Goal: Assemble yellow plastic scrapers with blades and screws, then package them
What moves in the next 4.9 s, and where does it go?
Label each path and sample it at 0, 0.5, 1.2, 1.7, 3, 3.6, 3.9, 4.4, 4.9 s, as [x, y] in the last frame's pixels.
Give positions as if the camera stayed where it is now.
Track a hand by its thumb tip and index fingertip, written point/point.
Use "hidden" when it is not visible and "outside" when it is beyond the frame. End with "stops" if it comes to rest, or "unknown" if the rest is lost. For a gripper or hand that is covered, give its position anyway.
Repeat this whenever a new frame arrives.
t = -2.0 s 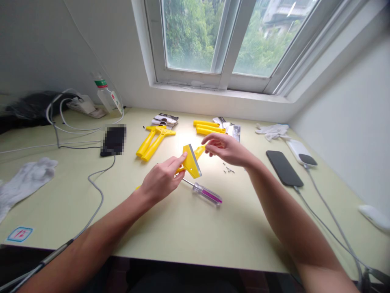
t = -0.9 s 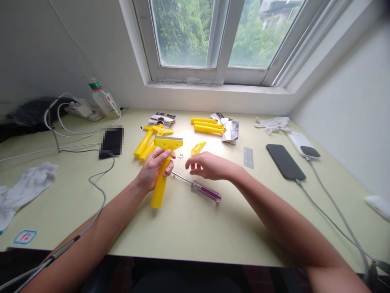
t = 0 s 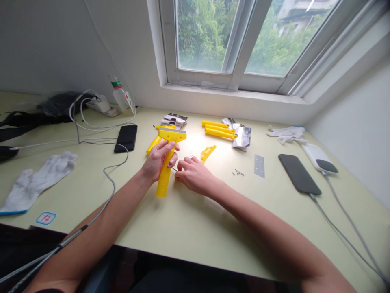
yellow plastic scraper with blade: [166, 161] [170, 168] [177, 176] [177, 176] [172, 169] stops
screwdriver with clear purple handle: [209, 190] [209, 190] [209, 190] [209, 190] [236, 160] [256, 141] [255, 140] [256, 139] [252, 143]
small metal screw: hidden hidden [198, 155] [197, 155] hidden [192, 147] stops
left hand: [175, 143]/[177, 146] [180, 148]/[180, 152] [189, 158]/[192, 162] [190, 159]/[191, 164] [182, 150]/[181, 155] stops
right hand: [178, 177]/[181, 179] [198, 173]/[197, 171] [199, 156]/[199, 156] [199, 155]/[200, 154] [247, 160]/[245, 152] [265, 132]/[272, 135] [264, 132]/[270, 136] [268, 132]/[273, 133] [261, 145]/[266, 137]

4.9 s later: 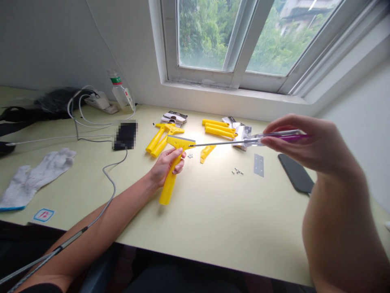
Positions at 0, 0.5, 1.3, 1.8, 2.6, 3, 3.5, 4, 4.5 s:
screwdriver with clear purple handle: [253, 141] [247, 138] [246, 141] [242, 138] [235, 137] [233, 135] stops
small metal screw: [191, 146] [190, 146] [192, 149] [188, 146] [186, 145] [185, 144] stops
right hand: [262, 143]/[267, 135] [255, 131]/[265, 132] [266, 127]/[263, 116] [257, 131]/[256, 115] [243, 138]/[247, 118] [245, 136]/[247, 115] [243, 137]/[247, 114] [243, 136]/[249, 109] [243, 135]/[243, 122]

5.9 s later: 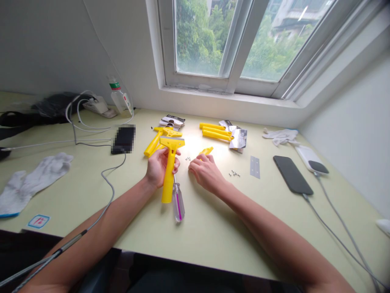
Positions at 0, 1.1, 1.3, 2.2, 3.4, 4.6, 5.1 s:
yellow plastic scraper with blade: [169, 168] [172, 168] [176, 166] [178, 170] [177, 169] [175, 167] [171, 163]
screwdriver with clear purple handle: [177, 192] [177, 192] [177, 192] [177, 192] [177, 192] [177, 192] [197, 176]
left hand: [168, 147]/[176, 149] [185, 156]/[176, 140] [188, 160]/[182, 144] [192, 166]/[190, 155] [185, 156]/[185, 142] [181, 154]/[180, 139] [176, 150]/[175, 134]
right hand: [193, 168]/[192, 173] [201, 150]/[200, 152] [197, 154]/[196, 155] [195, 158]/[195, 149] [228, 173]/[227, 173] [180, 181]/[191, 179] [209, 187]/[207, 185]

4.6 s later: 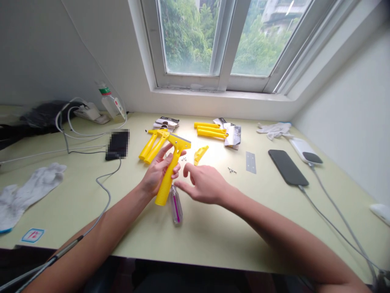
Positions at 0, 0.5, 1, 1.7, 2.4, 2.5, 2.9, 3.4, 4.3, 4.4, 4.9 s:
screwdriver with clear purple handle: [174, 195] [192, 176] [247, 130] [241, 126] [211, 137] [214, 136] [219, 134] [225, 133] stops
small metal screw: hidden hidden hidden [178, 144] [167, 139] [169, 140] [171, 140] [174, 142] stops
left hand: [174, 155]/[174, 140] [169, 151]/[168, 136] [171, 153]/[170, 138] [175, 155]/[175, 141] [167, 150]/[166, 136] [167, 151]/[166, 138] [169, 153]/[167, 139] [172, 154]/[169, 141] stops
right hand: [175, 182]/[186, 180] [205, 186]/[203, 184] [304, 102]/[285, 107] [290, 104]/[279, 108] [230, 142]/[232, 133] [230, 138]/[234, 129] [237, 131]/[238, 118] [244, 125]/[240, 116] [234, 136]/[237, 114] [238, 128]/[239, 117] [240, 126]/[242, 113]

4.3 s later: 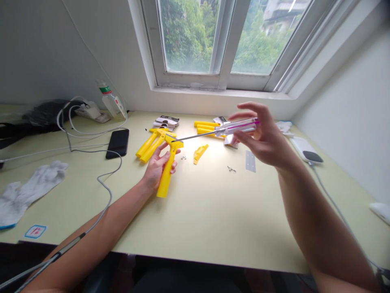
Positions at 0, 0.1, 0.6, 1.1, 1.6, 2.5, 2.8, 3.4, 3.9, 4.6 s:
yellow plastic scraper with blade: [168, 164] [169, 165] [170, 165] [170, 165] [170, 165] [169, 165] [169, 165] [163, 161] [192, 154] [217, 131]
screwdriver with clear purple handle: [222, 130] [224, 132] [224, 132] [224, 134] [223, 134] [221, 130] [223, 132] [203, 187] stops
left hand: [172, 152]/[169, 141] [172, 152]/[169, 141] [173, 152]/[169, 141] [174, 153]/[170, 141] [173, 153]/[170, 141] [173, 153]/[170, 141] [173, 152]/[171, 140] [167, 146]/[161, 140] [197, 160]/[197, 151] [179, 125]/[162, 115]
right hand: [233, 134]/[237, 112] [237, 126]/[238, 115] [239, 125]/[241, 111] [237, 127]/[239, 114] [235, 129]/[237, 115] [229, 132]/[236, 115] [234, 120]/[237, 122] [212, 196]/[210, 188] [205, 147]/[204, 138] [235, 124]/[236, 124]

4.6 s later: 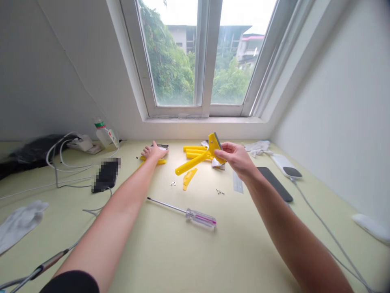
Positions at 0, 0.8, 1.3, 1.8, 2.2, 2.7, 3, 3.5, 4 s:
yellow plastic scraper with blade: [200, 158] [213, 151] [214, 151] [214, 152] [211, 154] [189, 164] [177, 173] [171, 170] [187, 161]
black and white cardboard packaging sleeve: [161, 147] [178, 171] [178, 171] [177, 172] [178, 173] [180, 169] [189, 169] [180, 162] [203, 150]
left hand: [170, 151]/[154, 143] [186, 187]/[169, 160] [185, 192]/[168, 162] [186, 194]/[165, 166] [186, 192]/[168, 166] [186, 184]/[178, 160] [192, 186]/[187, 159] [192, 180]/[168, 150] [188, 177]/[177, 152]
right hand: [213, 151]/[215, 150] [231, 143]/[233, 143] [231, 144]/[234, 142] [231, 145]/[234, 143] [227, 148]/[231, 145] [204, 160]/[206, 158] [195, 165]/[197, 162] [183, 182]/[190, 154] [204, 156]/[206, 154]

